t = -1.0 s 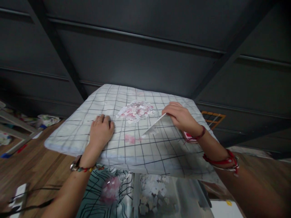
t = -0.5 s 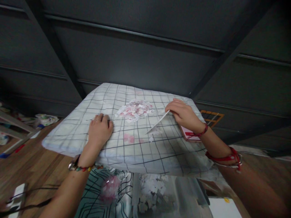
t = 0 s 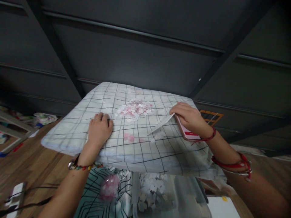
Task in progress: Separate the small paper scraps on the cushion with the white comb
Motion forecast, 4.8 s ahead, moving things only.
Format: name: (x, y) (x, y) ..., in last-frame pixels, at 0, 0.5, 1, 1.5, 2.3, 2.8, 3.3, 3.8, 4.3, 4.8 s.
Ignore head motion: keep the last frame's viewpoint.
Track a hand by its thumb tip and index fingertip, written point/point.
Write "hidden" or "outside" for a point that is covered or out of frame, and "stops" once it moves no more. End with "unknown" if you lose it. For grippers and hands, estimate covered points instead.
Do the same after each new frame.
white comb: (162, 125) (169, 133) (181, 136) (180, 139) (191, 144) (191, 141) (165, 112) (150, 112) (150, 115) (154, 121)
small clump of white paper scraps: (158, 136) (162, 143) (163, 149) stops
right hand: (177, 113)/(169, 116) (189, 124)/(178, 126) (205, 142)/(189, 136) (208, 147)/(191, 139) (225, 151)/(203, 144) (221, 145)/(204, 142) (182, 112)/(171, 109) (167, 110)/(156, 109) (168, 110)/(156, 111) (175, 116)/(164, 119)

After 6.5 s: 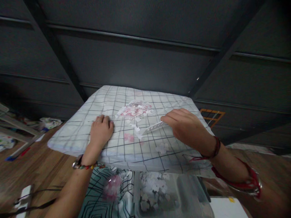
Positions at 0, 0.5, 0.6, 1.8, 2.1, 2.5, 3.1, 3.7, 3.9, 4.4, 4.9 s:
white comb: (155, 128) (159, 123) (162, 120) (164, 126) (165, 128) (169, 129) (163, 121) (162, 130) (158, 129) (163, 126) (169, 127)
right hand: (174, 120)/(164, 124) (178, 118)/(167, 119) (178, 117)/(169, 117) (183, 123)/(174, 125) (187, 125)/(178, 126) (192, 124)/(183, 125) (179, 118)/(170, 118) (181, 126)/(172, 127) (177, 125)/(168, 126) (181, 123)/(171, 123) (187, 124)/(179, 123)

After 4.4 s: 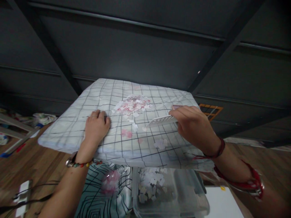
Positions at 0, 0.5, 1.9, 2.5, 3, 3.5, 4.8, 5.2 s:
white comb: (162, 121) (168, 123) (157, 118) (151, 119) (152, 121) (148, 121) (151, 120) (154, 119)
right hand: (182, 118)/(171, 118) (188, 119)/(179, 119) (175, 113)/(166, 114) (169, 113)/(160, 114) (170, 115)/(160, 117) (166, 116)/(156, 117) (172, 113)/(161, 114) (173, 113)/(163, 114)

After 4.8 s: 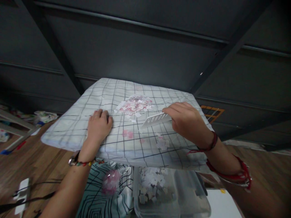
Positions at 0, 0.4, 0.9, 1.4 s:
white comb: (155, 121) (158, 119) (161, 125) (156, 127)
right hand: (176, 114)/(164, 114) (177, 114)/(166, 115) (181, 119)/(171, 122) (177, 121)/(166, 124)

